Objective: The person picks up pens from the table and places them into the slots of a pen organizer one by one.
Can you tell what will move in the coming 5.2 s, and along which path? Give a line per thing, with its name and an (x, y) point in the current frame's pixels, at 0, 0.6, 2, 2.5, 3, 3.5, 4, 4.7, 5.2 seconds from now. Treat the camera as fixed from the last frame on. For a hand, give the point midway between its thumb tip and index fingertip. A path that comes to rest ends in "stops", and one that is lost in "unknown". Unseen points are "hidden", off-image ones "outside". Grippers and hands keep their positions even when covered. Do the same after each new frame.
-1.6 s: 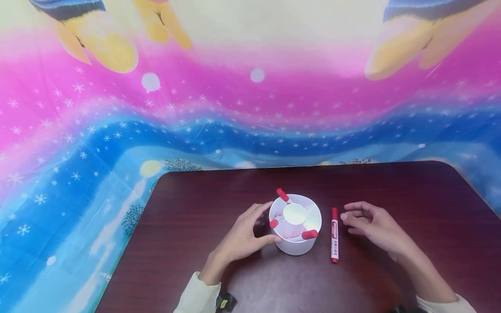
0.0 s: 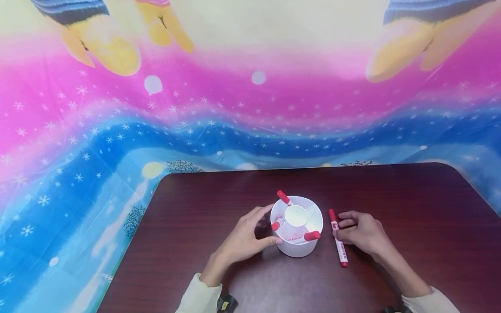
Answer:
white marker with red cap: (338, 237) (344, 234) (347, 238) (346, 239) (347, 238) (348, 232) (348, 224) (345, 211) (338, 202)
right hand: (339, 226) (344, 222) (342, 224) (340, 227) (341, 229) (344, 220) (349, 212) (351, 202) (344, 194)

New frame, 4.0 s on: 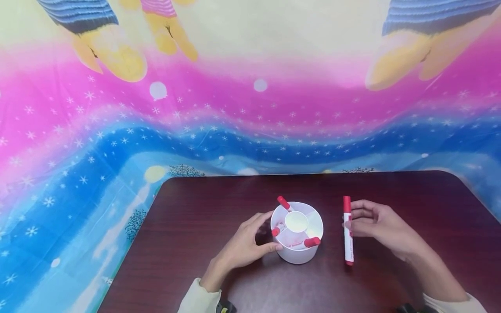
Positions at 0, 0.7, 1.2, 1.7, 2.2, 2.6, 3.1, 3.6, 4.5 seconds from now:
white marker with red cap: (348, 230) (345, 217) (338, 208) (333, 204) (329, 206) (327, 206) (325, 207) (322, 207) (318, 209)
right hand: (349, 218) (351, 207) (344, 200) (341, 197) (336, 198) (332, 197) (330, 197) (328, 197) (322, 200)

